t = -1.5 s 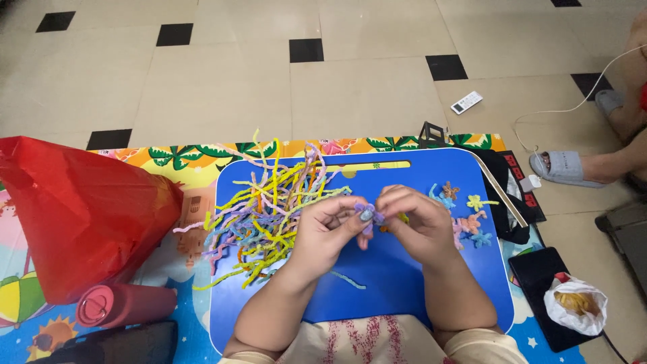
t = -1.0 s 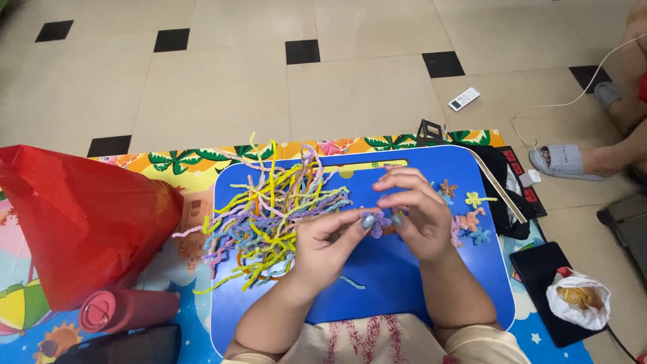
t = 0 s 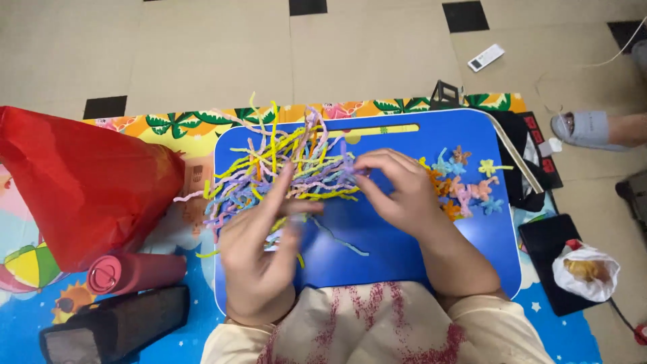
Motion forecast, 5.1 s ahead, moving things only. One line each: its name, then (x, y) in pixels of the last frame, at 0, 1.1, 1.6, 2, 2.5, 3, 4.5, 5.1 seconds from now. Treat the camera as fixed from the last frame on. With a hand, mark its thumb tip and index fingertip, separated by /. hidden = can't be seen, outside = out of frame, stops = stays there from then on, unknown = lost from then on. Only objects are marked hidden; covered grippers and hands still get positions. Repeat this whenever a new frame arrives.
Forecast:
purple pipe-cleaner flower: (347, 169) hidden hidden hidden (358, 176) (400, 142) stops
left hand: (313, 223)/(299, 169) (338, 235)/(338, 187) (296, 207)/(290, 167) (296, 214)/(288, 170) (309, 215)/(302, 171) (323, 217)/(314, 168) (313, 209)/(303, 166) (336, 190)/(350, 183)
right hand: (357, 179)/(355, 168) (399, 159)/(396, 146) (321, 186)/(307, 167) (316, 206)/(305, 197) (370, 184)/(361, 177) (393, 203)/(382, 173) (332, 194)/(326, 185) (401, 156)/(391, 152)

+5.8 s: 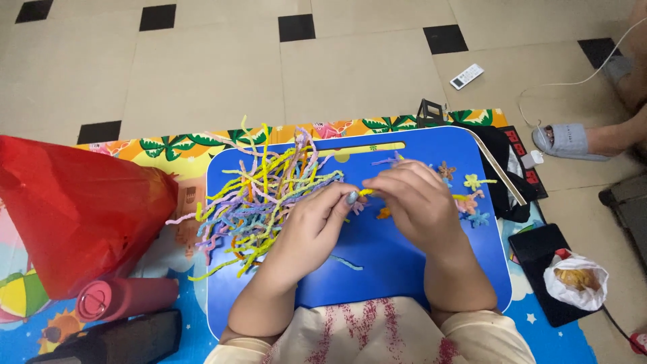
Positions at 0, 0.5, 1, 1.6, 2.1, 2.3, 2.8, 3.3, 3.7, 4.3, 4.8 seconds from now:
long yellow pipe cleaner: (368, 192) (371, 195) (355, 186) (350, 185) (350, 183) (352, 185) (361, 183) (365, 176) (361, 176) (340, 225) (417, 162)
left hand: (349, 196)/(363, 197) (356, 209)/(357, 200) (348, 183)/(348, 182) (349, 175)/(353, 184) (346, 176)/(350, 180) (348, 176)/(349, 177) (351, 177)/(354, 171) (350, 179)/(351, 174) (347, 178)/(310, 132) (350, 178)/(309, 127) (356, 180)/(324, 136)
right hand: (375, 185)/(363, 181) (388, 182)/(386, 182) (375, 185)/(371, 192) (356, 183)/(356, 185) (356, 189)/(356, 184) (355, 188)/(356, 185) (366, 181)/(365, 182) (376, 167)/(370, 169) (374, 166)/(372, 169) (357, 175)/(357, 174) (372, 178)/(373, 180)

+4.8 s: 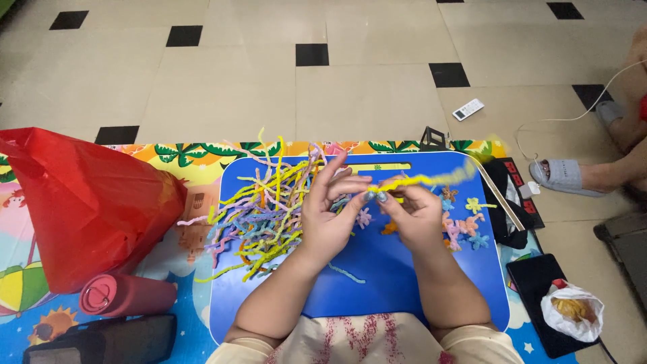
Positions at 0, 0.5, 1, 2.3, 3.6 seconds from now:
long yellow pipe cleaner: (427, 180) (446, 217) (454, 223) (379, 226) (420, 181)
left hand: (370, 193)/(344, 151) (375, 204)/(376, 194) (377, 215)/(380, 201) (366, 198)/(360, 178) (370, 203)/(351, 163)
right hand: (382, 194)/(383, 196) (387, 200)/(388, 204) (395, 210)/(393, 209) (392, 198)/(382, 205) (377, 202)/(382, 206)

